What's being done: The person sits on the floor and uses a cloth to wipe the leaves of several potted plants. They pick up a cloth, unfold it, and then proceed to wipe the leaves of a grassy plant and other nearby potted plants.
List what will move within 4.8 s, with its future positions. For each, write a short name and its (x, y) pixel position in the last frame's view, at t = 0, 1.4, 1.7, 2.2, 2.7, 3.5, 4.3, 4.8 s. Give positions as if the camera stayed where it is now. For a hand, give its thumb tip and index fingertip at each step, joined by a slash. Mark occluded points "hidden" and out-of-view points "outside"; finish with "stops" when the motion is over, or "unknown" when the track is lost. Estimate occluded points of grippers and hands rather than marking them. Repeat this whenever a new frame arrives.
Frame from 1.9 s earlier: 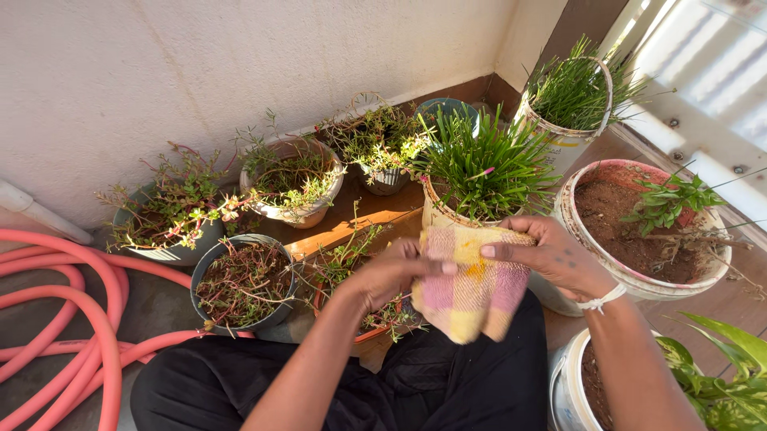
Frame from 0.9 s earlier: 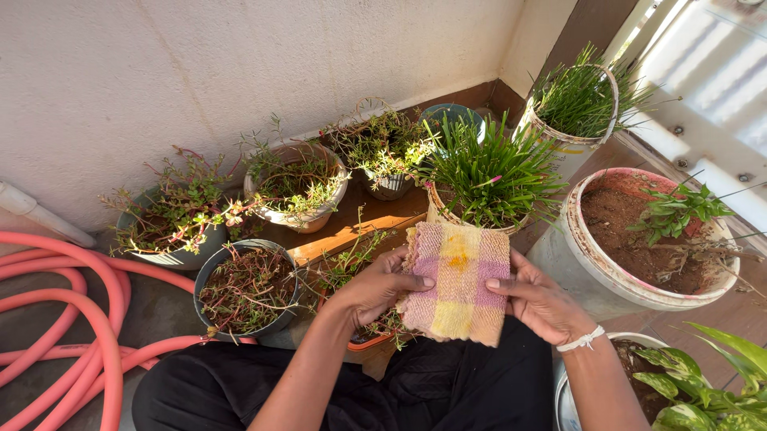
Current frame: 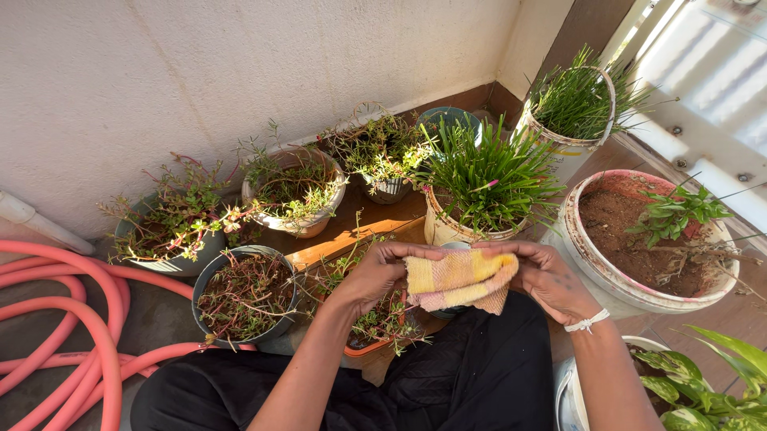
yellow and pink checked cloth: (461, 279) (562, 160) (502, 187) (494, 216) (486, 248) (482, 209) (535, 198) (492, 203)
left hand: (412, 275)/(440, 254) (455, 242)/(459, 236) (448, 246)/(453, 240) (444, 250)/(454, 247) (439, 251)/(449, 249) (426, 252)/(436, 251) (423, 257)/(437, 255) (422, 257)/(433, 256)
right hand: (508, 266)/(488, 251) (564, 189)/(574, 154) (504, 211)/(476, 181) (499, 248)/(473, 214) (506, 275)/(473, 244) (495, 236)/(473, 204) (547, 221)/(533, 186) (498, 231)/(480, 198)

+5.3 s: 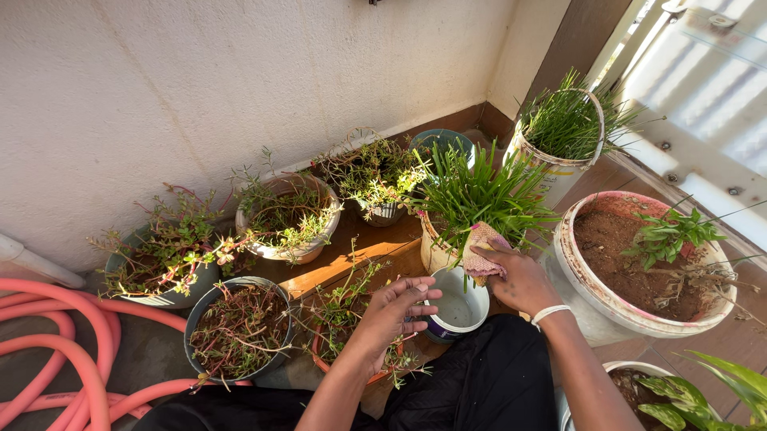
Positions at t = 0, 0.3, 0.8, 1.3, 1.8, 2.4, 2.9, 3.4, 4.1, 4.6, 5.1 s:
yellow and pink checked cloth: (484, 251) (528, 230) (476, 219) (520, 233) (483, 236) (503, 311) (449, 141) (449, 190) (466, 172) (469, 214) (451, 198)
left hand: (422, 285)/(433, 283) (419, 287)/(432, 283) (417, 286)/(429, 282) (414, 286)/(428, 282) (412, 283)/(426, 281) (479, 295)/(474, 281) (442, 162)/(428, 133) (450, 223)/(469, 204) (467, 203)/(493, 184) (448, 223)/(466, 210) (453, 232)/(478, 218)
right hand: (496, 280)/(474, 246) (537, 251)/(527, 224) (492, 244)/(466, 214) (536, 252)/(513, 215) (491, 260)/(467, 233) (514, 307)/(502, 291) (481, 332)/(496, 306) (477, 333)/(487, 325) stops

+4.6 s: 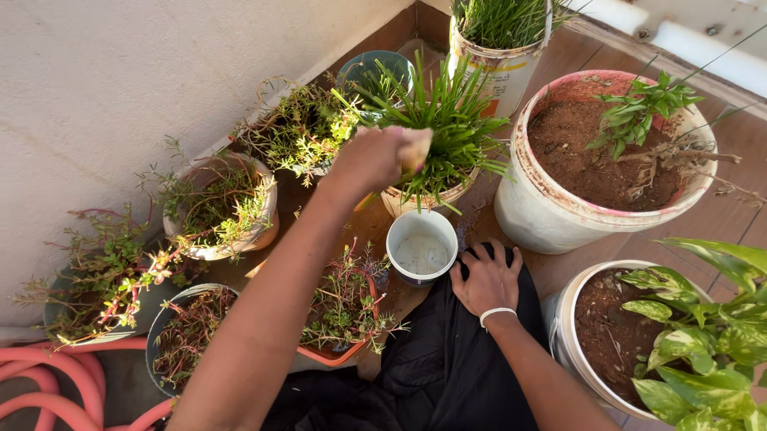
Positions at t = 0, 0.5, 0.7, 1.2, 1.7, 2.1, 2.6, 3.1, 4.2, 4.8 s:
yellow and pink checked cloth: (410, 153) (389, 137) (383, 156) (475, 33) (443, 119) (399, 178) outside outside stops
orange pot with trailing plant: (334, 314) (334, 314) (334, 314) (334, 314) (334, 314) (334, 314) (334, 314) (334, 314) (332, 314) (340, 334)
left hand: (393, 168)/(411, 146) (406, 174)/(429, 150) (397, 194)/(419, 170) (446, 63)/(477, 22) (445, 166)/(445, 165) (363, 187)/(393, 181) outside/(308, 410) (255, 323)/(250, 295) (329, 363)/(317, 376) (306, 357)/(301, 377)
right hand: (457, 266)/(464, 258) (457, 266)/(464, 260) (457, 265)/(464, 258) (460, 266)/(467, 260) (462, 267)/(469, 261) (462, 268)/(469, 262) (462, 269)/(465, 256) (471, 276)/(470, 256) (357, 273)/(342, 257) (377, 299)/(373, 277)

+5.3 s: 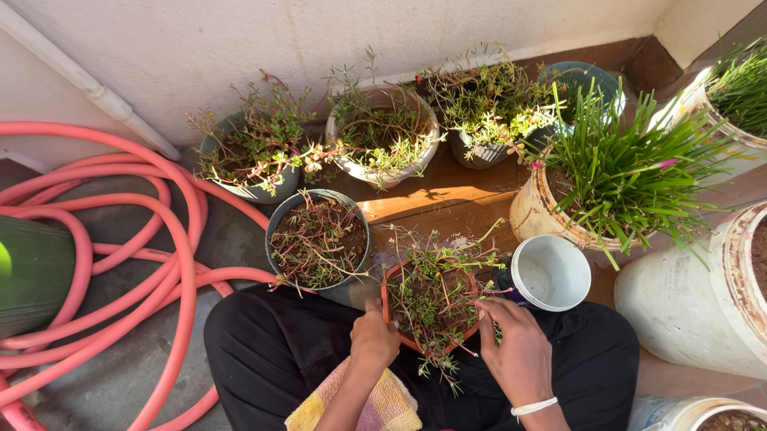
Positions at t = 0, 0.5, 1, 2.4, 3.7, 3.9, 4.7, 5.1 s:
orange pot with trailing plant: (433, 304) (444, 287) (447, 282) (452, 278) stops
left hand: (393, 322)/(378, 303) (404, 301)/(394, 290) (412, 298)/(401, 287) (413, 300)/(401, 283) (411, 301)/(400, 282) (414, 299)/(404, 283) stops
right hand: (484, 315)/(480, 301) (512, 275)/(501, 255) (472, 286)/(472, 264) (484, 280)/(483, 263) (500, 266)/(507, 252) (490, 264)/(493, 264) (449, 285)/(434, 263) (460, 290)/(433, 268)

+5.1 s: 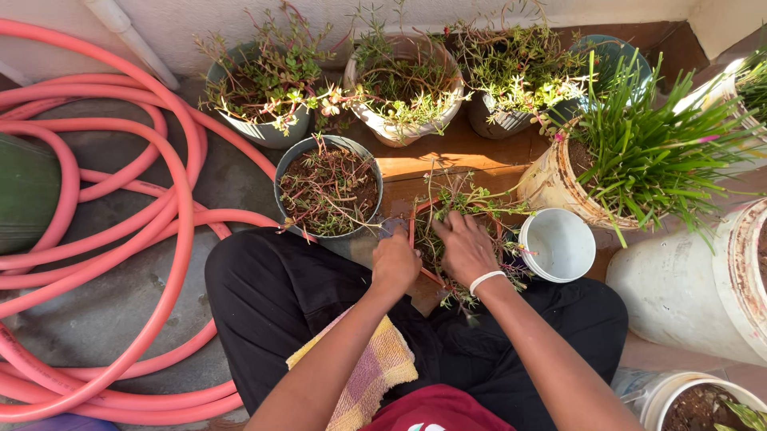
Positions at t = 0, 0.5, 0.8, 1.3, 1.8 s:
orange pot with trailing plant: (458, 243) (461, 235) (455, 223) (458, 219) (459, 214)
left hand: (417, 253)/(402, 239) (415, 222)/(408, 223) (405, 223)/(405, 210) (411, 224)/(407, 206) (413, 219)/(408, 200)
right hand: (460, 254)/(435, 230) (456, 252)/(431, 222) (449, 230)/(431, 212) (445, 235)/(427, 232) (448, 230)/(420, 221)

